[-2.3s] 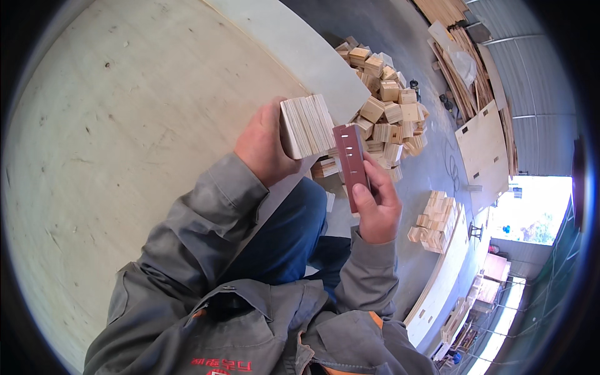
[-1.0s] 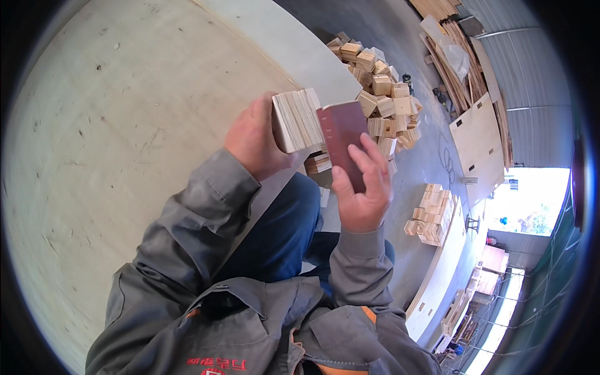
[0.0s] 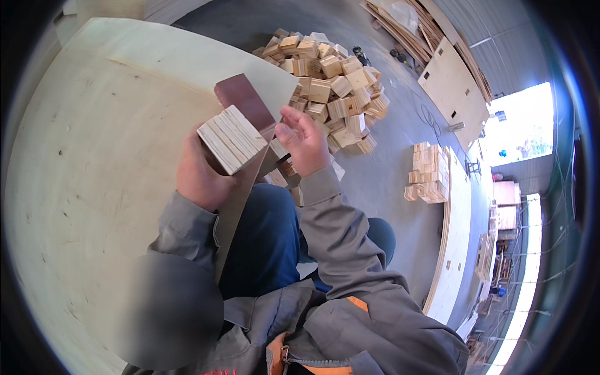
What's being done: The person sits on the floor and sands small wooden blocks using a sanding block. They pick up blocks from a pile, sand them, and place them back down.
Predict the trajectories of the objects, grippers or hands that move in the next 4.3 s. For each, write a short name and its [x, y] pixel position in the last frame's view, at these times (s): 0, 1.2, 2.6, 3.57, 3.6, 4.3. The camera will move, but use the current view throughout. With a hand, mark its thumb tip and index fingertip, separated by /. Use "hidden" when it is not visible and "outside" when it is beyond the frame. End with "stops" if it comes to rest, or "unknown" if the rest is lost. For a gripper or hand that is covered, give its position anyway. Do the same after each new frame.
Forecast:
small plywood block: [232, 140] [385, 174] [406, 220] stops
left hand: [259, 158]/[219, 124] [219, 155]/[202, 121] [174, 148]/[171, 127] [218, 163]/[213, 141] [216, 165]/[211, 142] [188, 165]/[179, 142]
right hand: [273, 126]/[282, 107] [399, 187]/[402, 184] [393, 227]/[391, 230] [361, 187]/[370, 176] [356, 182]/[366, 171] [287, 201]/[305, 188]

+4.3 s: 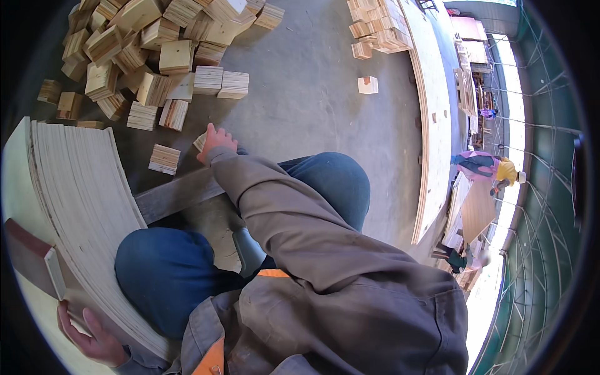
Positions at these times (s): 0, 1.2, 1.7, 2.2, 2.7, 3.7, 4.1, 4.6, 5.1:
maroon sanding block: [35, 258] [35, 258] [35, 258] [35, 258] [35, 258] [31, 231] hidden hidden hidden
small plywood block: [202, 143] [208, 148] [180, 135] [94, 340] hidden hidden [66, 344] [68, 332] [69, 338]
left hand: [78, 310]/[57, 301] [85, 315]/[63, 305] [85, 294]/[61, 288] unknown
right hand: [199, 158]/[212, 125] [211, 155]/[227, 125] [192, 137]/[221, 95] [103, 302]/[44, 232] unknown

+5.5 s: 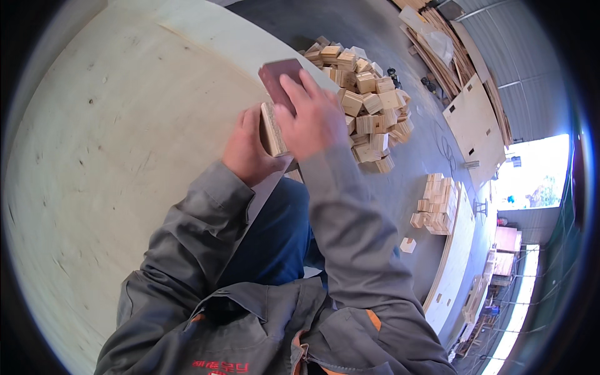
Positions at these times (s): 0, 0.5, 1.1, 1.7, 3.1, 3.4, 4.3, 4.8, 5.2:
maroon sanding block: [288, 90] [289, 156] [297, 154] [309, 123] [291, 95] [294, 164] [321, 128] [320, 144] [343, 164]
right hand: [281, 114]/[286, 82] [283, 183]/[285, 146] [288, 183]/[292, 144] [298, 149]/[308, 113] [283, 120]/[287, 88] [291, 198]/[293, 162] [322, 134]/[328, 119] [319, 151]/[327, 133] [334, 176]/[352, 154]

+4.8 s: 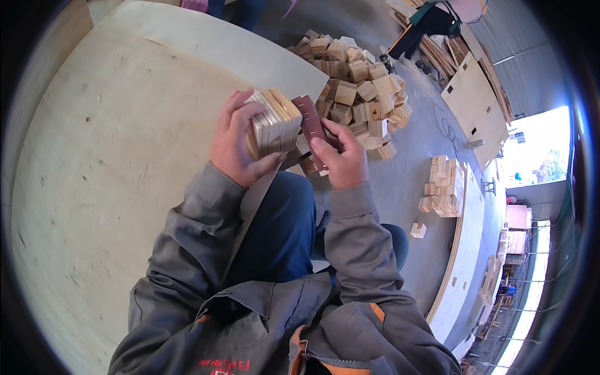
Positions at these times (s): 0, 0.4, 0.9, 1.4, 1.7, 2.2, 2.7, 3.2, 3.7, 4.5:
maroon sanding block: [312, 133] [337, 150] [290, 121] [306, 163] [283, 96] [287, 159] [300, 127] [285, 83] [315, 147] [301, 125]
small plywood block: [273, 122] [268, 129] [263, 131] [273, 126] [268, 128] [271, 120] [273, 127] [272, 122] [279, 127] [273, 129]
left hand: [277, 151]/[257, 101] [279, 156]/[246, 97] [277, 159]/[254, 107] [280, 155]/[256, 107] [278, 155]/[255, 105] [282, 156]/[259, 107] [278, 155]/[257, 105] [276, 150]/[255, 100] [280, 154]/[257, 105] [280, 155]/[258, 107]
right hand: [313, 140]/[320, 122] [329, 163]/[346, 140] [280, 150]/[281, 118] [295, 189]/[299, 160] [273, 121]/[273, 93] [280, 187]/[277, 157] [294, 153]/[295, 122] [283, 102]/[286, 75] [303, 169]/[307, 138] [298, 145]/[300, 115]

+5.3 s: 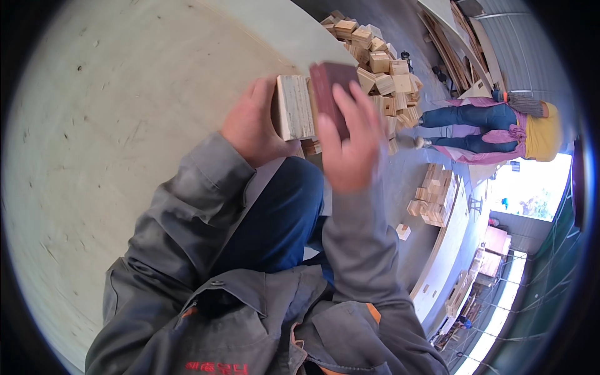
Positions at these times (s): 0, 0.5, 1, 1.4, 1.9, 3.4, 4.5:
maroon sanding block: [336, 98] [342, 148] [328, 84] [312, 118] [318, 133] [362, 117] [331, 78]
small plywood block: [296, 108] [300, 108] [295, 108] [288, 111] [300, 98] [303, 100] [276, 85]
left hand: [298, 140]/[287, 80] [299, 138]/[286, 82] [299, 137]/[287, 80] [304, 134]/[290, 82] [306, 139]/[291, 85] [302, 135]/[292, 69] [293, 113]/[256, 60]
right hand: [325, 120]/[339, 89] [319, 173]/[338, 141] [315, 106]/[330, 76] [299, 142]/[308, 105] [304, 164]/[314, 126] [342, 129]/[375, 108] [303, 109]/[324, 78]

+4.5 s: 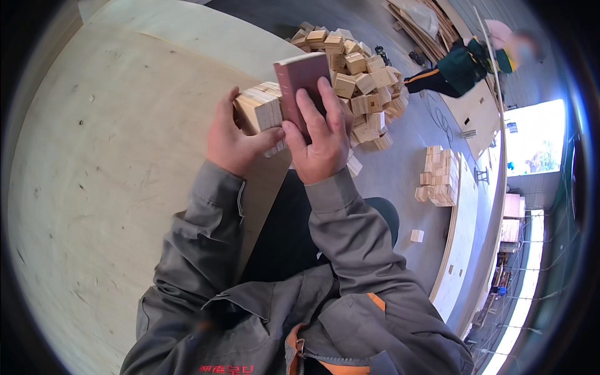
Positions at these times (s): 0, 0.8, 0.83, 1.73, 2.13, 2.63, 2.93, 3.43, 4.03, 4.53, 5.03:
maroon sanding block: [306, 94] [314, 118] [313, 123] [311, 151] [303, 105] [277, 117] [279, 131] [266, 82] [263, 92] [275, 147] [261, 116]
small plywood block: [261, 111] [265, 111] [264, 110] [247, 113] [243, 116] [230, 122] [233, 104] [222, 112] [238, 110] [253, 108] [264, 104]
left hand: [280, 132]/[238, 91] [279, 127]/[235, 92] [277, 126]/[234, 93] [248, 128]/[217, 91] [259, 143]/[223, 80] [259, 145]/[229, 91] [255, 141]/[228, 93] [243, 134]/[219, 92] [239, 116]/[231, 93] [238, 110]/[246, 102] [224, 99]/[251, 94]
right hand: [289, 127]/[299, 96] [304, 156]/[303, 132] [306, 160]/[304, 137] [300, 184]/[310, 159] [284, 148]/[305, 109] [263, 157]/[271, 121] [265, 173]/[272, 137] [252, 112]/[260, 94] [250, 124]/[256, 103] [264, 191]/[268, 154] [249, 159]/[248, 123]

